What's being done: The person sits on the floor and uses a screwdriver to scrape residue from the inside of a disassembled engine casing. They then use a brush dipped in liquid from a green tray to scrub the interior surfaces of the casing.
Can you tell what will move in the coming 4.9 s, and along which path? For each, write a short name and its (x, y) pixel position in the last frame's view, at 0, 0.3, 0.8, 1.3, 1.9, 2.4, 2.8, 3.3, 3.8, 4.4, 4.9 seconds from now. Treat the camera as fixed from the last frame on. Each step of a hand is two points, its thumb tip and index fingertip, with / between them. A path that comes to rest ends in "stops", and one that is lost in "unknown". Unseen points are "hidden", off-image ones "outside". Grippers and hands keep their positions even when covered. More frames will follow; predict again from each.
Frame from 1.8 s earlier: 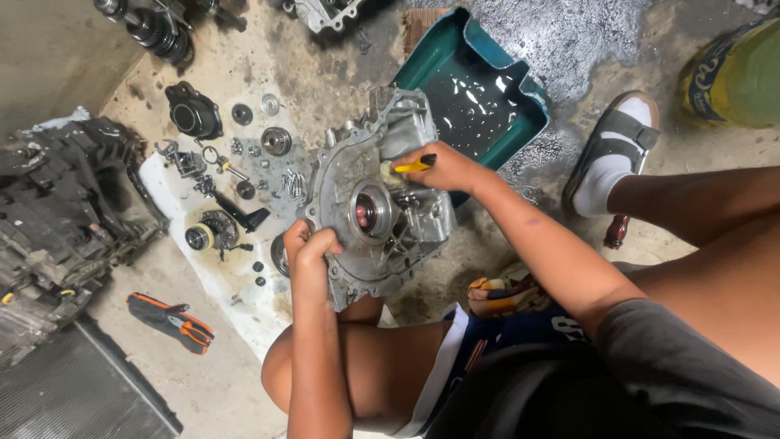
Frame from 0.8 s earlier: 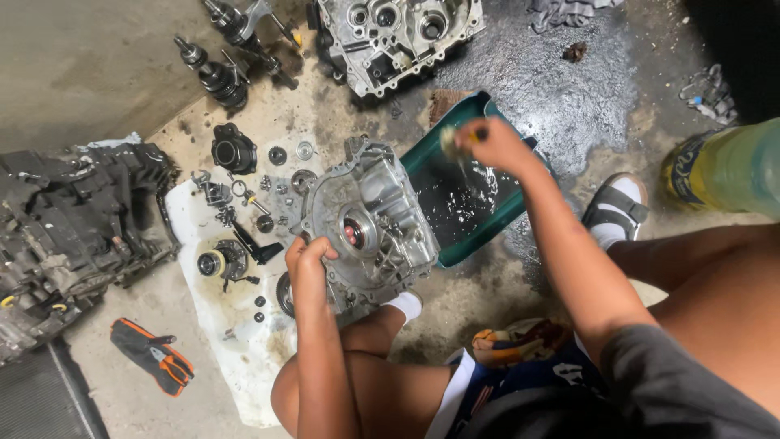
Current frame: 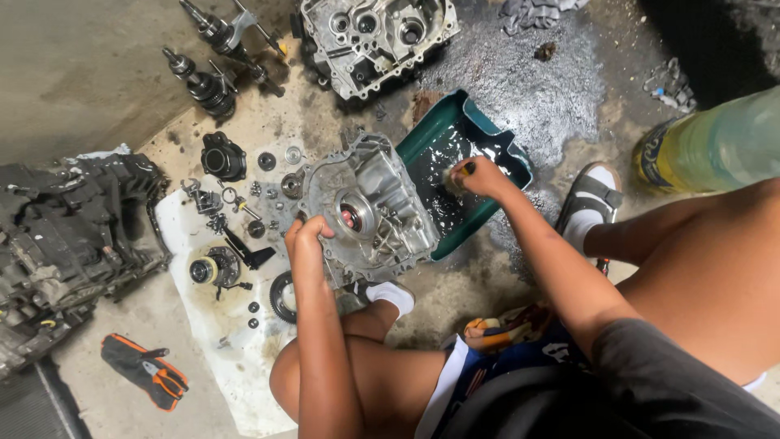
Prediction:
silver engine casing half: (366, 210) (364, 215) (360, 207) (364, 194) (362, 198) (372, 199) (368, 197) (366, 203) stops
yellow-handled brush: (459, 174) (465, 196) (458, 188) (427, 212) (437, 197) (429, 198) (426, 193) (429, 195) (470, 196) (468, 207) (475, 215)
left hand: (325, 228)/(318, 230) (320, 236)/(313, 237) (320, 230)/(314, 226) (325, 225)/(315, 228) (323, 225)/(314, 228) (329, 226)/(320, 225) (326, 224)/(314, 226) (318, 229)/(305, 230) (315, 228)/(307, 226) stops
right hand: (454, 177)/(448, 173) (458, 216)/(454, 184) (454, 193)/(449, 186) (426, 211)/(420, 202) (433, 199)/(430, 190) (422, 206)/(419, 197) (419, 200)/(415, 191) (423, 203)/(417, 191) (475, 199)/(469, 196) (470, 204)/(465, 202) (473, 206)/(469, 201)

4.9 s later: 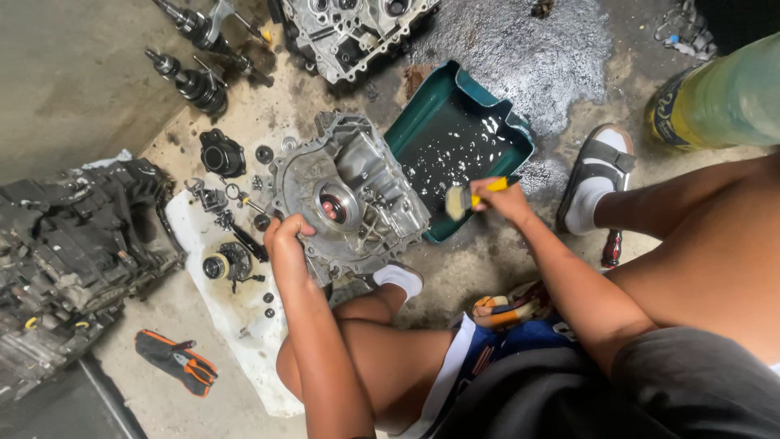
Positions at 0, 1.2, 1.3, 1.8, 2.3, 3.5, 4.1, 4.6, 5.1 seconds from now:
silver engine casing half: (349, 198) (407, 185) (404, 190) (405, 202) (389, 201) (399, 202) (409, 202) (405, 203) (415, 199)
yellow-handled brush: (474, 194) (483, 140) (480, 148) (485, 171) (454, 159) (383, 127) (378, 161) (370, 160) (371, 189)
left hand: (304, 227)/(291, 219) (333, 224)/(348, 221) (335, 226)/(348, 231) (335, 225)/(355, 242) (332, 235)/(353, 244) (343, 236)/(357, 250) (346, 227)/(362, 241) (348, 234)/(368, 248) (352, 231)/(368, 244)
right hand: (471, 184)/(467, 180) (457, 136)/(470, 140) (456, 145)/(466, 150) (456, 162)/(464, 170) (430, 148)/(438, 152) (389, 139)/(384, 122) (382, 161)/(380, 148) (380, 169)/(364, 160) (380, 199)/(369, 195)

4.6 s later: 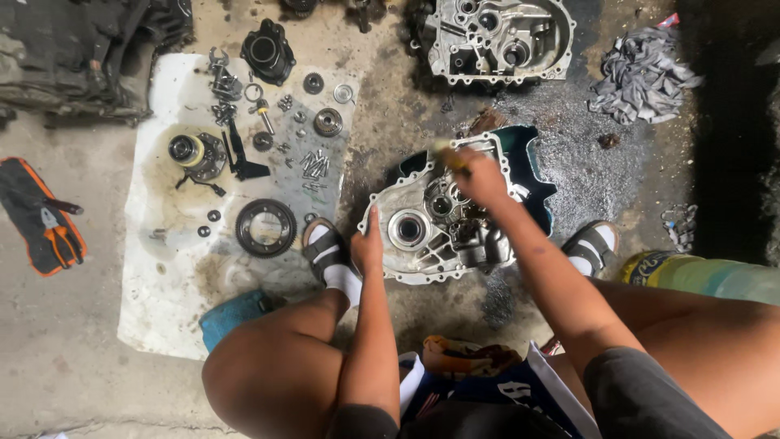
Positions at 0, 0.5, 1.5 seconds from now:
yellow-handled brush: (448, 159) (435, 182) (416, 194)
right hand: (451, 171)/(444, 154) (437, 196)/(429, 186) (432, 197)/(420, 183)

